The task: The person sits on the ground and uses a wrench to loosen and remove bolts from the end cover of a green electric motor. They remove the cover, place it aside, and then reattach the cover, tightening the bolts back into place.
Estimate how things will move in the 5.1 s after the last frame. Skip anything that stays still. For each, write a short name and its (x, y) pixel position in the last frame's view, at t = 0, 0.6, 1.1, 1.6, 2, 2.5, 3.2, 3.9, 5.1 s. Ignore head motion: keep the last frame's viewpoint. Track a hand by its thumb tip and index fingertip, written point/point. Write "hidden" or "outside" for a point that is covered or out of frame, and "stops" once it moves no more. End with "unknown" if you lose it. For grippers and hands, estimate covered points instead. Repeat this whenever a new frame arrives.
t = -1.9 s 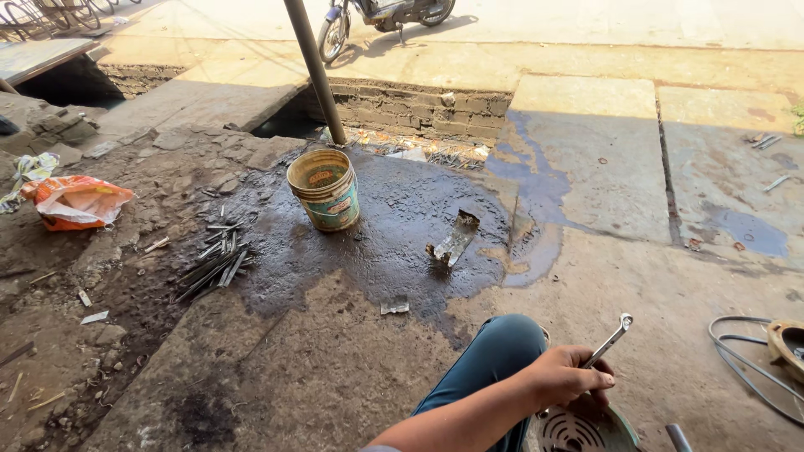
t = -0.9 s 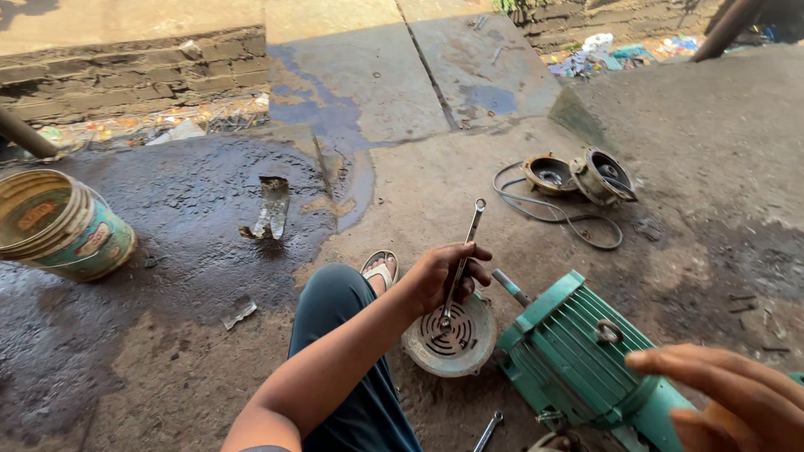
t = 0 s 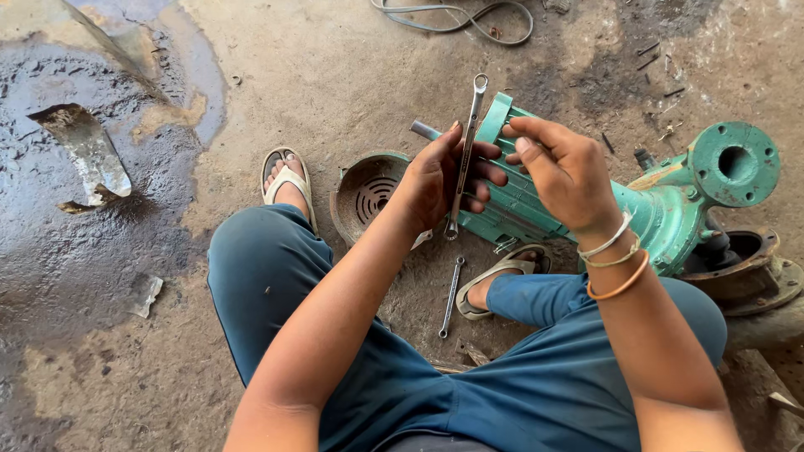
silver double-ended ring wrench: (466, 156) (426, 197) (445, 207) (454, 204) (444, 205) (449, 205) (453, 203) (454, 194) (423, 164)
green electric pump motor: (578, 201) (536, 176) (531, 178) (518, 173) stops
left hand: (450, 123)/(493, 154) (441, 180)/(435, 184) (450, 185)/(451, 191) (461, 184)/(465, 183) (454, 186)/(455, 184) (456, 186)/(459, 183) (459, 192)/(461, 186) (449, 197)/(456, 182) (425, 164)/(427, 165)
right hand: (523, 144)/(515, 127) (543, 120)/(550, 111) (526, 147)/(549, 126) (512, 156)/(533, 127) (511, 154)/(530, 128) (510, 156)/(530, 131) (512, 159)/(530, 134) (518, 158)/(532, 134) (525, 155)/(541, 131)

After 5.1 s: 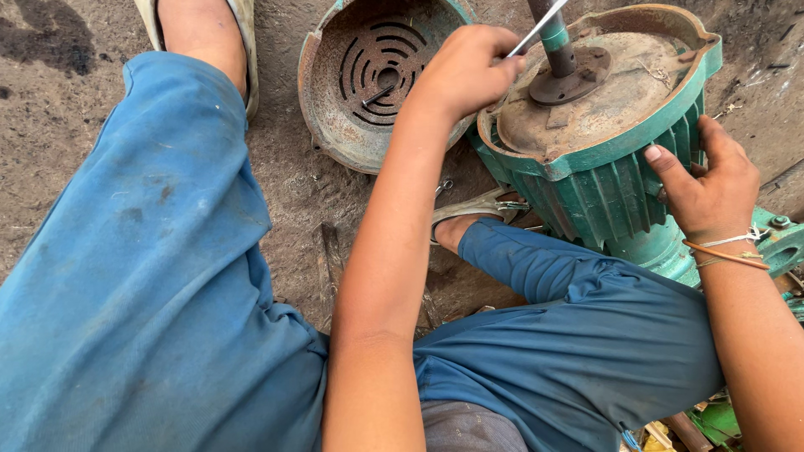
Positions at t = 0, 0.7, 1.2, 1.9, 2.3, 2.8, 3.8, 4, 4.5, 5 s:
silver double-ended ring wrench: (518, 50) (488, 87) (494, 87) (569, 106) (512, 61) (508, 91) (536, 70) (506, 72) (507, 94) (504, 84)
green electric pump motor: (608, 156) (617, 154) (616, 151) (619, 151) (617, 152) (621, 148) (628, 150) stops
left hand: (523, 62)/(519, 51) (502, 88)/(506, 75) (498, 93)/(507, 70) (572, 99)/(575, 91) (510, 71)/(525, 44) (504, 101)/(527, 67) (539, 86)/(541, 77) (505, 85)/(518, 53) (502, 105)/(525, 73) (486, 103)/(520, 72)
right hand: (652, 156)/(702, 129) (661, 157)/(714, 127) (660, 156)/(712, 125) (661, 153)/(708, 125) (664, 152)/(712, 123) (669, 149)/(719, 118) (674, 149)/(722, 115) (673, 154)/(720, 121) (675, 151)/(724, 119) (677, 149)/(726, 119)

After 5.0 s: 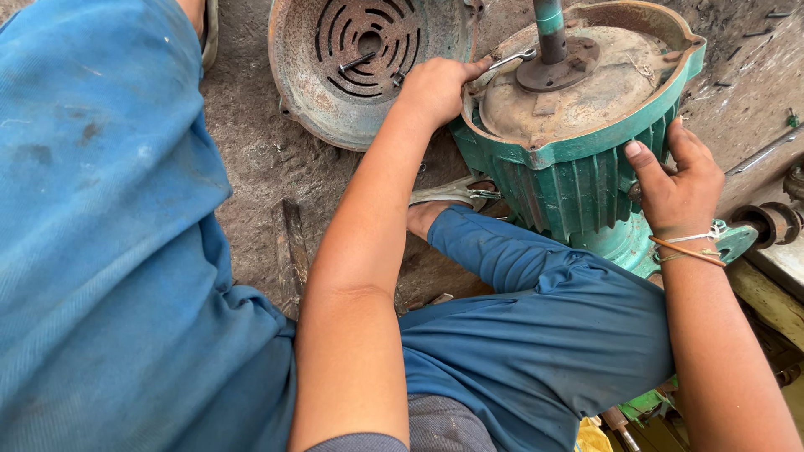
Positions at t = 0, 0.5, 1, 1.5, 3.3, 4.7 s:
silver double-ended ring wrench: (472, 73) (563, 82) (491, 77) (478, 82) (776, 142) (670, 173)
green electric pump motor: (585, 146) (595, 145) (588, 146) (587, 148) (578, 151) (584, 168)
left hand: (453, 90)/(489, 62) (569, 60)/(565, 50) (472, 94)/(505, 62) (464, 95)/(491, 67) (511, 17)/(499, 5) (518, 34)/outside
right hand: (630, 151)/(671, 126) (642, 150)/(680, 127) (636, 153)/(676, 128) (633, 153)/(674, 126) (762, 168)/(731, 169) (666, 166)/(659, 170)

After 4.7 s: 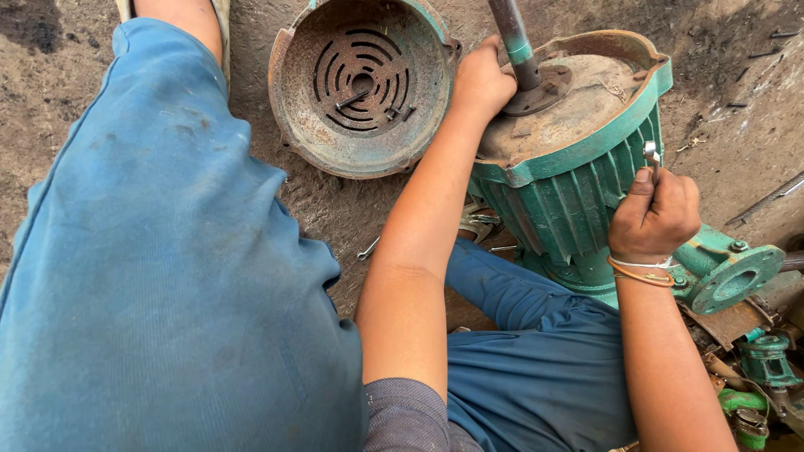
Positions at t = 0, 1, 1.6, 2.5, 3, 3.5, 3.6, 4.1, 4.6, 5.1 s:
silver double-ended ring wrench: (653, 180) (653, 173) (658, 169) (657, 166) (661, 165) (660, 166) (661, 165) (661, 162) (662, 163) (668, 160)
green electric pump motor: (578, 182) (575, 172) (579, 167) (579, 163) (581, 163) (579, 163) (580, 163) stops
left hand: (508, 74)/(498, 37) (507, 65)/(512, 38) (508, 64)/(517, 35) (507, 58)/(515, 40) (507, 54)/(507, 39) (506, 54)/(513, 36) (509, 50)/(512, 35) (509, 53)/(507, 33) (508, 46)/(511, 29) (511, 46)/(512, 24)

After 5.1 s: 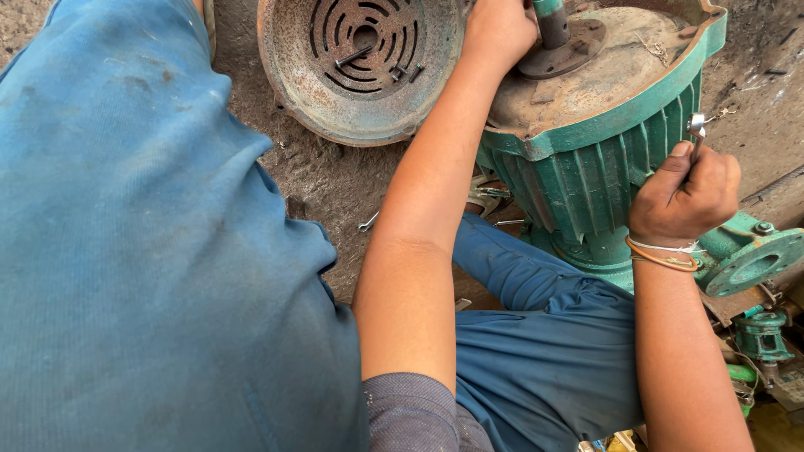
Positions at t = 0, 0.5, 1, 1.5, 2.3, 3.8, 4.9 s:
left hand: (528, 22)/outside (527, 28)/(532, 8) (528, 24)/(531, 2) (528, 29)/outside (532, 29)/(532, 12) (531, 29)/(532, 15) unknown

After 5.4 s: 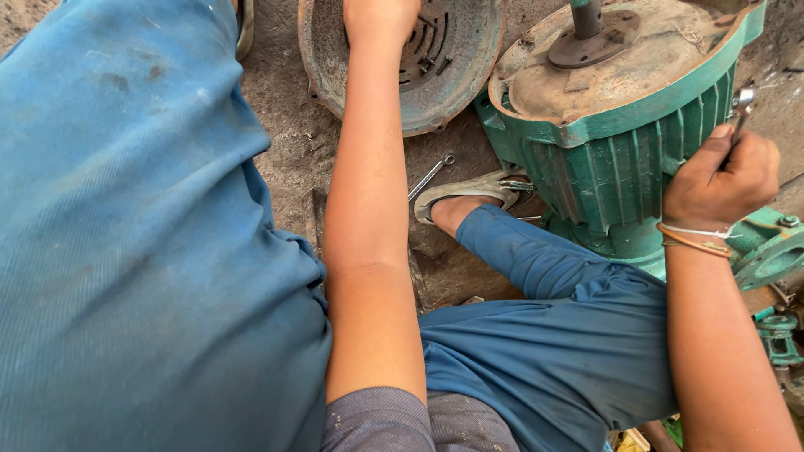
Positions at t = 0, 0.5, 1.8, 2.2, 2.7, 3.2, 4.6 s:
silver double-ended ring wrench: (736, 128) (718, 124) outside outside outside outside outside
green electric pump motor: (623, 132) (623, 132) (623, 104) (619, 104) (591, 154) (625, 106) (616, 94)
right hand: (722, 145)/(716, 152) (716, 135)/(715, 140) outside outside outside outside outside

